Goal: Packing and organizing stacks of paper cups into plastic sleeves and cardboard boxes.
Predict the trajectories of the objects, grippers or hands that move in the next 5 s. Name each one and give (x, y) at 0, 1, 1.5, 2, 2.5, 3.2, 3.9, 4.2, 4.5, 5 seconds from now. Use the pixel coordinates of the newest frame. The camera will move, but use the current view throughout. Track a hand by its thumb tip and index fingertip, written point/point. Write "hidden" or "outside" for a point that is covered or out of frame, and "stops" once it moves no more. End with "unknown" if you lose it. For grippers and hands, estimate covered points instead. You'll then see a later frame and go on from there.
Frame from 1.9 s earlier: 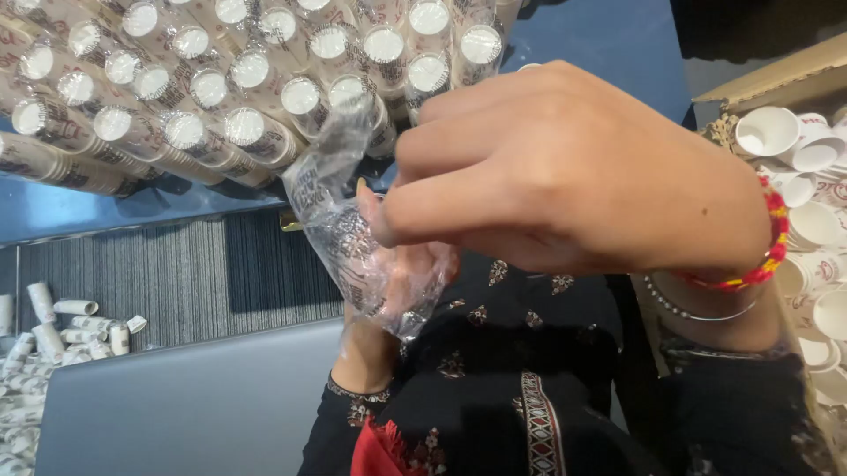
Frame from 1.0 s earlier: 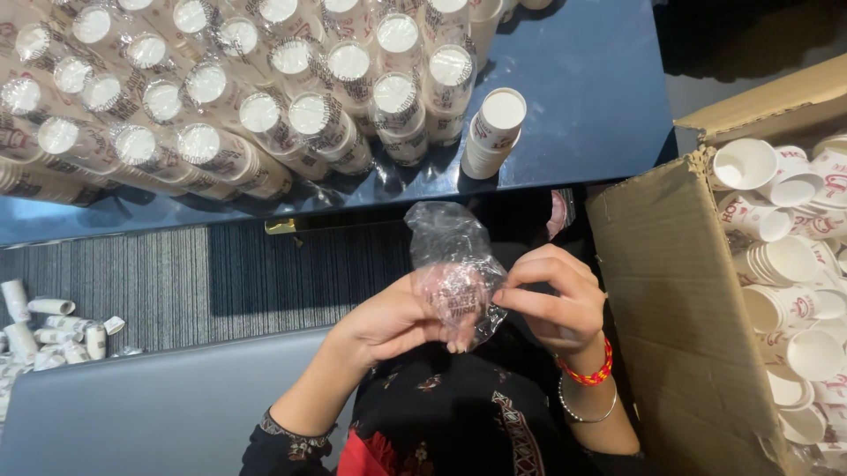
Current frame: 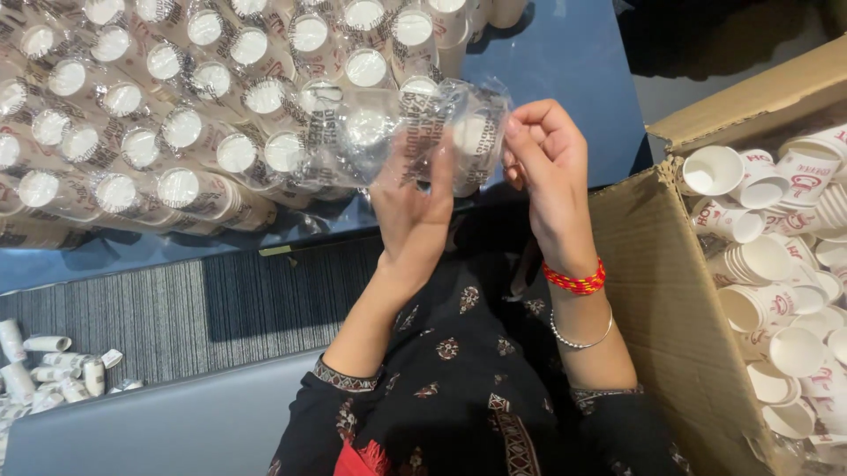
clear plastic sleeve: (410, 135) (460, 126) (462, 146) (506, 272) (512, 251) (511, 257) (461, 256) (463, 275) (444, 277) (444, 239)
stack of paper cups: (472, 148) (462, 138) (463, 160) (505, 274) (509, 255) (494, 257) (459, 259) (463, 276) (442, 277) (444, 240)
left hand: (450, 151)/(434, 128) (429, 195)/(424, 184) (434, 196)/(430, 189) (489, 243)/(493, 230) (511, 279)/(521, 268) (497, 276)/(492, 226) (468, 272)/(465, 236) (476, 308)/(478, 237) (473, 307)/(474, 268) (441, 221)/(443, 216)
right hand: (513, 118)/(511, 120) (419, 179)/(513, 87) (439, 178)/(481, 149) (532, 271)/(537, 264) (504, 282)/(509, 243) (532, 267)/(541, 258) (482, 268)/(472, 255) (477, 278)/(474, 272) (484, 266)/(464, 255) (487, 291)/(505, 269)

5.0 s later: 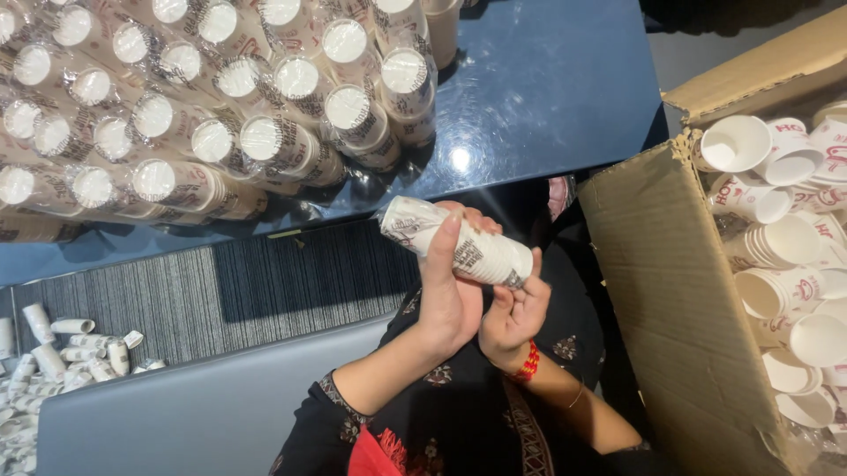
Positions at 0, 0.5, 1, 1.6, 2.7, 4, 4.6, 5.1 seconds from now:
clear plastic sleeve: (457, 243) (527, 231) outside outside stops
stack of paper cups: (457, 243) (523, 231) outside outside stops
stack of paper cups: hidden hidden hidden hidden hidden (732, 298) (766, 298) (749, 300)
white paper cup with red print: hidden hidden hidden hidden hidden outside (785, 291) hidden
left hand: (454, 224)/(456, 216) (551, 296)/(488, 222) (470, 295)/(457, 259) (483, 291)/(484, 275) (576, 342)/(610, 337) (720, 327)/(752, 266) (736, 341)/(786, 252) (726, 337)/(770, 274)
right hand: (501, 292)/(520, 269) (482, 228)/(503, 182) (458, 54)/(489, 11) (452, 145)/(494, 58) (818, 300)/(835, 299) outside (808, 365)/(827, 333) outside

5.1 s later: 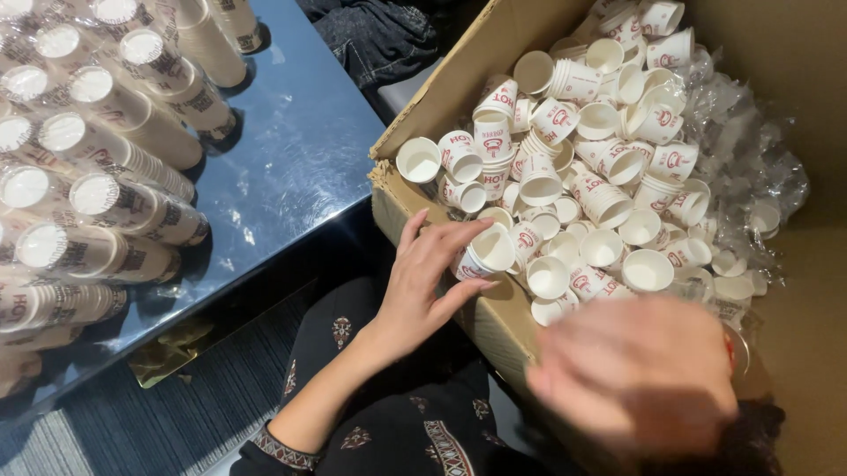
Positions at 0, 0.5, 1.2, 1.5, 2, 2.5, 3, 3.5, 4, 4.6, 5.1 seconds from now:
stack of paper cups: (484, 253) (486, 257) (482, 261) (494, 261) (493, 261) (485, 266) (492, 262) (489, 260) (491, 258) (524, 289) (528, 283)
white paper cup with red print: (540, 181) (534, 183) (510, 257) (501, 257) hidden hidden hidden hidden hidden hidden hidden
white paper cup with red print: hidden hidden hidden hidden (558, 188) (511, 265) (500, 258) hidden hidden hidden hidden
white paper cup with red print: hidden hidden hidden hidden hidden hidden (541, 185) (510, 252) (499, 250) hidden hidden
left hand: (489, 288)/(482, 227) (489, 287)/(482, 229) (488, 290)/(468, 215) (487, 290)/(488, 238) (486, 290)/(488, 236) (486, 294)/(480, 228) (485, 297)/(483, 241) (487, 294)/(478, 225) (482, 292)/(484, 238) (515, 321)/(534, 260) (521, 313)/(533, 260)
right hand: (529, 370)/(531, 367) (550, 174)/(559, 155) (532, 234)/(525, 222) (547, 219)/(539, 200) (577, 170)/(577, 159) (528, 246)/(521, 230) (551, 181)/(559, 172) (526, 289)/(522, 261) (561, 256)/(557, 245) (542, 265)/(541, 245) (523, 287)/(498, 261)

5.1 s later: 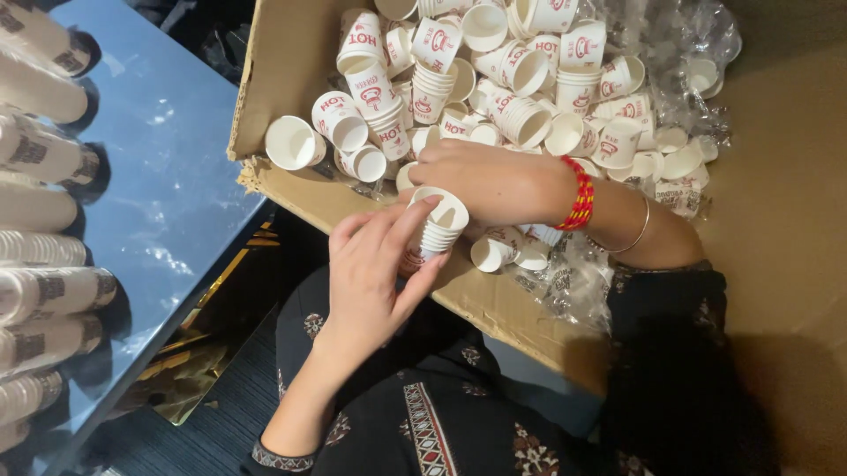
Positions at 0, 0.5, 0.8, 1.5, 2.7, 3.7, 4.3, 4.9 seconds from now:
few nested paper cups: hidden (482, 36) (461, 71) (486, 60) hidden hidden hidden hidden
white paper cup with red print: hidden hidden hidden hidden (421, 101) (437, 211) hidden hidden
left hand: (443, 257)/(427, 199) (438, 257)/(421, 194) (436, 258)/(420, 196) (436, 260)/(420, 199) (436, 259)/(414, 194) (437, 259)/(413, 194) (434, 256)/(414, 191) (438, 258)/(392, 187)
right hand: (447, 225)/(407, 209) (486, 46)/(521, 46) (492, 55)/(490, 54) (522, 26)/(535, 28) (435, 113)/(448, 97) unknown

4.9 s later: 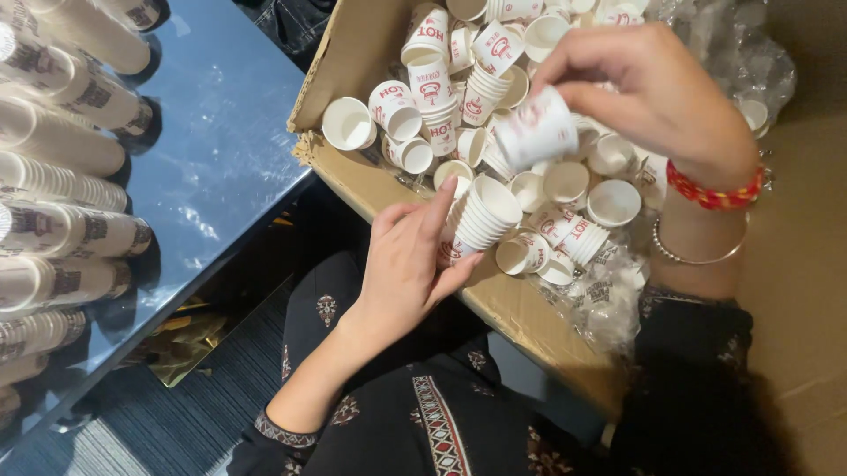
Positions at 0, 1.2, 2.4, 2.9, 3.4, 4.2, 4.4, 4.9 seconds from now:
white paper cup with red print: hidden hidden hidden (519, 86) (499, 183) (495, 182) hidden hidden
white paper cup with red print: hidden hidden hidden hidden hidden hidden (531, 106) (531, 82)
left hand: (479, 259)/(450, 183) (479, 262)/(478, 194) (475, 255)/(452, 180) (475, 255)/(452, 180) (474, 253)/(446, 179) stops
right hand: (547, 99)/(538, 89) (551, 69)/(561, 69) (534, 106)/(540, 92) (546, 58)/(557, 41) (505, 150)/(497, 141) (526, 66)/(535, 53) (518, 114)/(516, 89) (553, 52)/(534, 49)

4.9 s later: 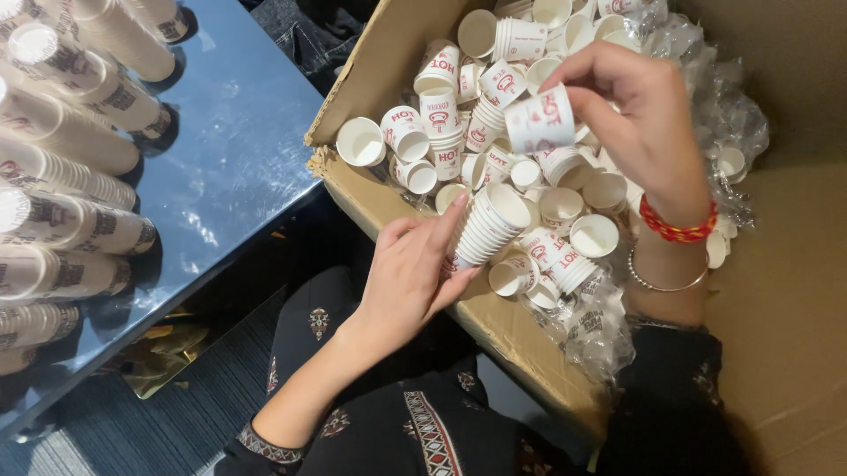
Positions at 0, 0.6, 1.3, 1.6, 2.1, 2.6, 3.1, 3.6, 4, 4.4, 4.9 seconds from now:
white paper cup with red print: (540, 120) (511, 210) hidden hidden hidden hidden hidden hidden hidden hidden hidden
white paper cup with red print: hidden hidden (567, 89) (540, 188) (512, 204) hidden hidden hidden hidden hidden hidden
white paper cup with red print: hidden hidden hidden hidden hidden (517, 140) (567, 151) (515, 201) hidden hidden hidden
white paper cup with red print: hidden hidden hidden hidden hidden hidden hidden hidden (572, 147) (523, 201) hidden
few nested paper cups: hidden hidden hidden hidden hidden hidden hidden hidden hidden (563, 162) (568, 111)
right hand: (561, 97)/(544, 92) (526, 171)/(511, 156) (591, 66)/(591, 58) (551, 158)/(549, 146) (511, 173)/(516, 162) (535, 125)/(543, 116) (590, 124)/(581, 108) (515, 167)/(512, 149) (588, 109)/(564, 102) (551, 148)/(542, 136) (593, 88)/(598, 80)

